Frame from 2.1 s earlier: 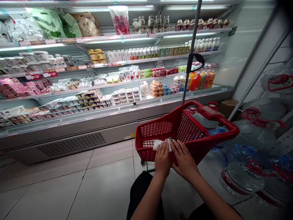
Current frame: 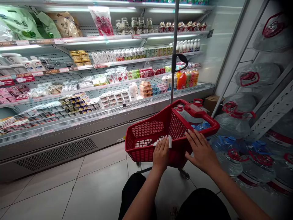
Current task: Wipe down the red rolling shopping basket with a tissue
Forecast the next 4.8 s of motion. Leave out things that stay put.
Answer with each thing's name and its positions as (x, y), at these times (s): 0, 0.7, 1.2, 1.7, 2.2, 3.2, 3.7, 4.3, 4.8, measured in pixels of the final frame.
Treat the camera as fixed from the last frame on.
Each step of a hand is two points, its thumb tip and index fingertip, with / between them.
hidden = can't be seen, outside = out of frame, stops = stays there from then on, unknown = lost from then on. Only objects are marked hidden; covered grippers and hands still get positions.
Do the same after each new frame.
red rolling shopping basket: (167, 133) (168, 134) (166, 133) (165, 131) (164, 127) (159, 129) stops
white tissue: (163, 141) (168, 141) (140, 146) (142, 149) (141, 149) (147, 149) (157, 152) (152, 151) (143, 148)
left hand: (165, 149)/(169, 137) (171, 150)/(176, 139) (141, 155)/(146, 144) (143, 156)/(147, 146) (143, 159)/(146, 148) (148, 158)/(152, 148) (159, 162)/(164, 153) (155, 162)/(160, 151) (145, 158)/(149, 147)
right hand: (185, 149)/(185, 132) (188, 148)/(189, 132) (185, 142)/(186, 127) (162, 155)/(156, 141) (161, 151)/(159, 135) (170, 153)/(165, 138) (172, 172)/(166, 153) (174, 166)/(168, 149) (178, 167)/(170, 150)

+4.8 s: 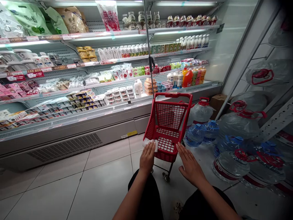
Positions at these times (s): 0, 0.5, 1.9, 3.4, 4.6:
red rolling shopping basket: (167, 126) (170, 125) (169, 127) (172, 130) (169, 129)
white tissue: (150, 144) (158, 146) (159, 145) (177, 157) (168, 140)
left hand: (151, 153)/(156, 143) (157, 153)/(164, 144) (159, 154)/(165, 147) (179, 168)/(185, 162) (170, 147)/(174, 141)
right hand: (184, 163)/(178, 146) (188, 161)/(180, 146) (183, 165)/(177, 149) (194, 175)/(187, 160) (189, 166)/(188, 153)

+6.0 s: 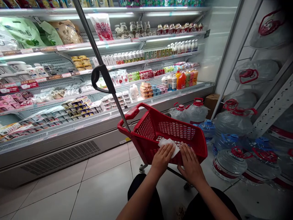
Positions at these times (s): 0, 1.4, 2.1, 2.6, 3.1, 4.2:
red rolling shopping basket: (163, 135) (163, 133) (159, 132) (157, 132) (159, 133) (160, 136)
white tissue: (168, 145) (164, 144) (173, 146) (172, 148) (150, 137) (156, 142)
left hand: (169, 156)/(175, 147) (164, 153)/(170, 144) (176, 156)/(182, 148) (175, 158)/(179, 149) (152, 145)/(156, 137) (158, 150)/(162, 142)
right hand: (180, 160)/(180, 146) (178, 160)/(175, 146) (185, 164)/(185, 149) (180, 165)/(181, 150) (185, 162)/(184, 147) (170, 159)/(168, 144)

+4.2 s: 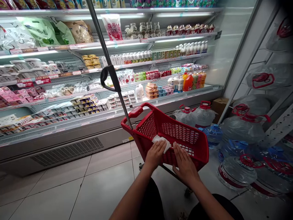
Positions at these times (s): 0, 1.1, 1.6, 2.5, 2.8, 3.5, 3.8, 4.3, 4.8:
red rolling shopping basket: (165, 137) (169, 137) (168, 136) (168, 134) (166, 134) (166, 134) (168, 132) (171, 131) (173, 130)
white tissue: (161, 142) (157, 139) (151, 136) (170, 143) (161, 138) (167, 140) (172, 145) (175, 149) (171, 149)
left hand: (162, 151)/(167, 143) (156, 147)/(161, 138) (151, 144)/(157, 136) (171, 152)/(175, 143) (163, 147)/(167, 138) (169, 149)/(174, 140) (175, 155)/(179, 146) (176, 159)/(182, 149) (175, 158)/(178, 152)
right hand: (174, 161)/(173, 146) (166, 155)/(165, 140) (167, 156)/(165, 141) (176, 157)/(178, 142) (184, 157)/(183, 143) (182, 160)/(181, 146) (184, 169)/(185, 152) (186, 173)/(186, 155) (187, 173)/(181, 156)

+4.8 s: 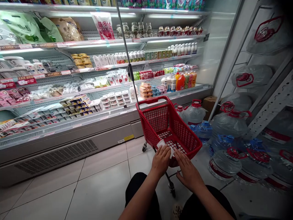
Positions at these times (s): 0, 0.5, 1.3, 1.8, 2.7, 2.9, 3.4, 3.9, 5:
red rolling shopping basket: (167, 128) (165, 131) (163, 133) (165, 133) (168, 134) (168, 134) (166, 134) (166, 134) (160, 133)
white tissue: (165, 147) (174, 157) (172, 147) (166, 141) (146, 133) (140, 128) (145, 131) (155, 137) (177, 148)
left hand: (169, 155)/(171, 150) (181, 167)/(183, 160) (175, 159)/(179, 149) (168, 152)/(173, 143) (146, 141)/(151, 133) (141, 137)/(145, 128) (147, 140)/(151, 131) (158, 145)/(161, 136) (176, 155)/(182, 146)
right hand: (180, 169)/(174, 153) (190, 170)/(182, 155) (185, 161)/(187, 146) (179, 156)/(180, 142) (182, 159)/(179, 144) (181, 159)/(178, 145) (180, 161)/(177, 145) (186, 162)/(188, 147) (194, 166)/(194, 150)

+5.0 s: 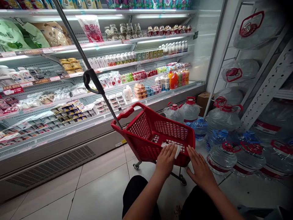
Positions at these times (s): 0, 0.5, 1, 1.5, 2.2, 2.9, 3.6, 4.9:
white tissue: (171, 148) (178, 151) (150, 140) (182, 151) (163, 143) (132, 133) (157, 142) (171, 145)
left hand: (171, 155)/(177, 146) (180, 160)/(183, 149) (151, 149)/(155, 138) (186, 161)/(188, 150) (165, 152)/(168, 142) (135, 141)/(138, 132) (160, 150)/(162, 140) (175, 154)/(177, 144)
right hand: (189, 165)/(188, 149) (183, 165)/(184, 149) (188, 162)/(185, 147) (187, 163)/(187, 147) (174, 158)/(174, 143) (180, 161)/(177, 148) (180, 163)/(178, 149) (188, 163)/(188, 148)

